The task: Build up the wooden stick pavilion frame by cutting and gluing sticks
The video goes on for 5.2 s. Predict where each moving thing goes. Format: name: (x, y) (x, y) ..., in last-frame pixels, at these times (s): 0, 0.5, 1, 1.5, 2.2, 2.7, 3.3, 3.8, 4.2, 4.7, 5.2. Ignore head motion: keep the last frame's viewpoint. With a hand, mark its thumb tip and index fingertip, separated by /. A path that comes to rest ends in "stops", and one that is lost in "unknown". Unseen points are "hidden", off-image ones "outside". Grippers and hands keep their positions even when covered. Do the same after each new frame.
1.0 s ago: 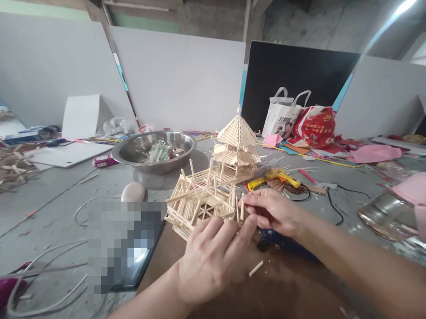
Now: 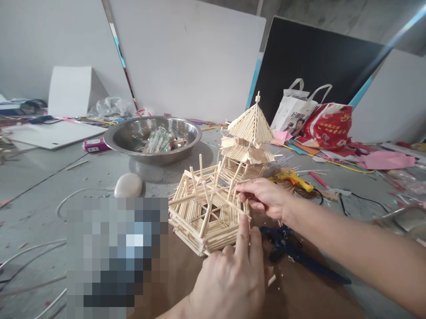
left hand: (256, 264)/(255, 229) (251, 258)/(251, 225) (247, 255)/(248, 221) (244, 249)/(245, 216) (243, 247)/(245, 215) (243, 252)/(246, 217) (244, 256)/(248, 220) stops

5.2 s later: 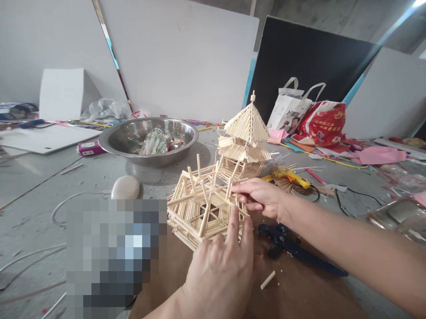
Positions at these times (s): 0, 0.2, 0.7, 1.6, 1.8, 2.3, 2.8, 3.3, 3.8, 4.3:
short wooden stick: (236, 202) (236, 202) (237, 201) (272, 254) (284, 271) (265, 245) hidden hidden hidden hidden
blue cutting pliers: (288, 244) (288, 244) (288, 244) (288, 244) (290, 239) (296, 233) (289, 250) (286, 253) stops
left hand: (242, 252)/(247, 218) (243, 254)/(248, 218) (244, 253)/(247, 220) outside/(306, 315) (284, 276)/(287, 283) (270, 245)/(272, 258) (272, 254)/(280, 270) (273, 256)/(278, 277) (274, 257)/(279, 277) (275, 259)/(280, 278)
right hand: (231, 191)/(238, 194) (231, 191)/(239, 194) (232, 189)/(238, 193) (282, 246)/(272, 244) (295, 255)/(285, 211) (305, 247)/(292, 224) (294, 252)/(285, 232) (293, 256)/(281, 235) (293, 257)/(282, 242) (292, 258)/(281, 243)

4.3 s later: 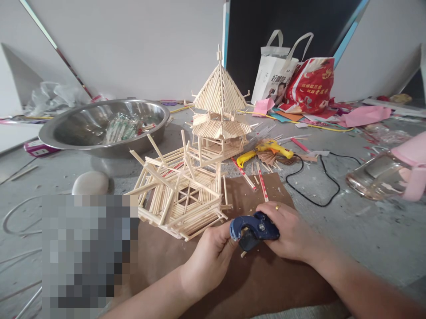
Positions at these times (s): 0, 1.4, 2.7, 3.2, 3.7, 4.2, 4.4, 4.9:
short wooden stick: hidden hidden (246, 257) (229, 218) (213, 189) (208, 186) stops
blue cutting pliers: (260, 229) (259, 228) (266, 213) stops
left hand: (246, 236)/(251, 253) (246, 235)/(252, 251) (245, 261)/(258, 252) (234, 265)/(252, 236) (225, 234)/(229, 211) (225, 229)/(224, 207) (223, 229)/(223, 210) (220, 228)/(222, 204)
right hand: (268, 230)/(257, 218) (270, 231)/(260, 222) (247, 238)/(256, 255) (222, 207)/(227, 213) (203, 173)/(205, 177) stops

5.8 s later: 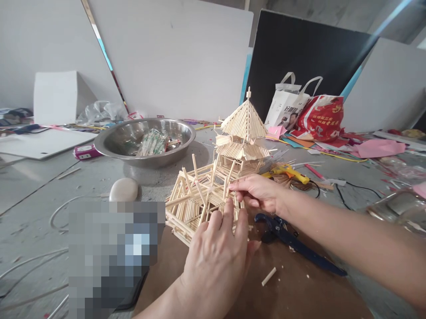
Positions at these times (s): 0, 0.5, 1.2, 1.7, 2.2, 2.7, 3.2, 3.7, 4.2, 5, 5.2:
short wooden stick: (236, 202) (246, 200) (273, 250) (268, 244) (266, 241) (271, 250) (250, 226) (245, 221) stops
yellow hot glue gun: (288, 172) (288, 172) (288, 172) (286, 171) (320, 147) (331, 150) (319, 197) (312, 198) (308, 201) stops
left hand: (245, 238)/(244, 210) (254, 244)/(256, 222) (276, 263)/(279, 266) (274, 250)/(270, 262) (279, 249)/(270, 256) (280, 256)/(272, 265) (253, 231)/(252, 241) (252, 226)/(248, 234) (251, 229)/(249, 237) stops
right hand: (230, 188)/(235, 193) (245, 190)/(251, 198) (290, 172)/(289, 171) (292, 174)/(291, 175) (323, 153)/(313, 159) (319, 161)/(317, 164) (305, 225)/(301, 214) (312, 219)/(294, 218) (307, 216)/(300, 228) stops

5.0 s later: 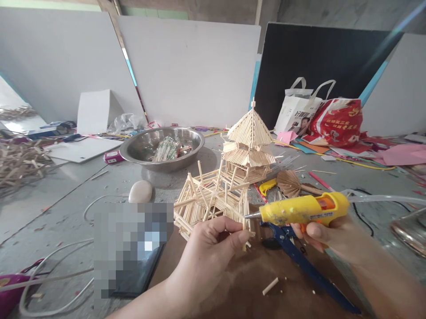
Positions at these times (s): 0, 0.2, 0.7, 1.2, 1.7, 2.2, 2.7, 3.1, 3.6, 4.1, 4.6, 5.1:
short wooden stick: (244, 227) (244, 227) (244, 226) (239, 223) (225, 214) (226, 214) (226, 214) (228, 215) (231, 221) stops
yellow hot glue gun: (304, 211) (303, 211) (305, 210) (307, 212) (316, 256) (316, 259) (318, 260) (322, 250) (318, 248) (319, 249) stops
left hand: (250, 234)/(249, 241) (249, 234)/(248, 242) (250, 233)/(248, 243) (246, 225)/(239, 233) (231, 212)/(225, 225) (232, 213)/(224, 227) (232, 213)/(224, 227) (232, 215)/(226, 228) (236, 218)/(230, 226) (236, 218)/(229, 227) (236, 218)/(228, 228) (233, 215)/(228, 227)
right hand: (308, 228)/(302, 235) (306, 227)/(304, 236) (308, 227)/(304, 236) (310, 232)/(307, 239) (298, 280)/(297, 247) (293, 275)/(297, 245) (296, 273)/(301, 246) (304, 282)/(300, 249) (307, 273)/(301, 245) (304, 277)/(302, 247) stops

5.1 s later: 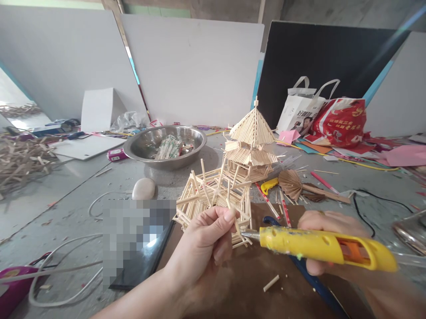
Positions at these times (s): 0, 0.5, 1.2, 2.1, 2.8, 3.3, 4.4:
short wooden stick: (234, 217) (231, 214) (243, 227) (250, 234) (248, 234) (249, 234) (246, 205)
yellow hot glue gun: (322, 248) (305, 202) (297, 179) stops
left hand: (236, 212)/(231, 223) (235, 210)/(230, 226) (246, 222)/(236, 233) (257, 234)/(243, 241) (258, 232)/(242, 239) (260, 233)/(243, 241) (296, 315)/outside

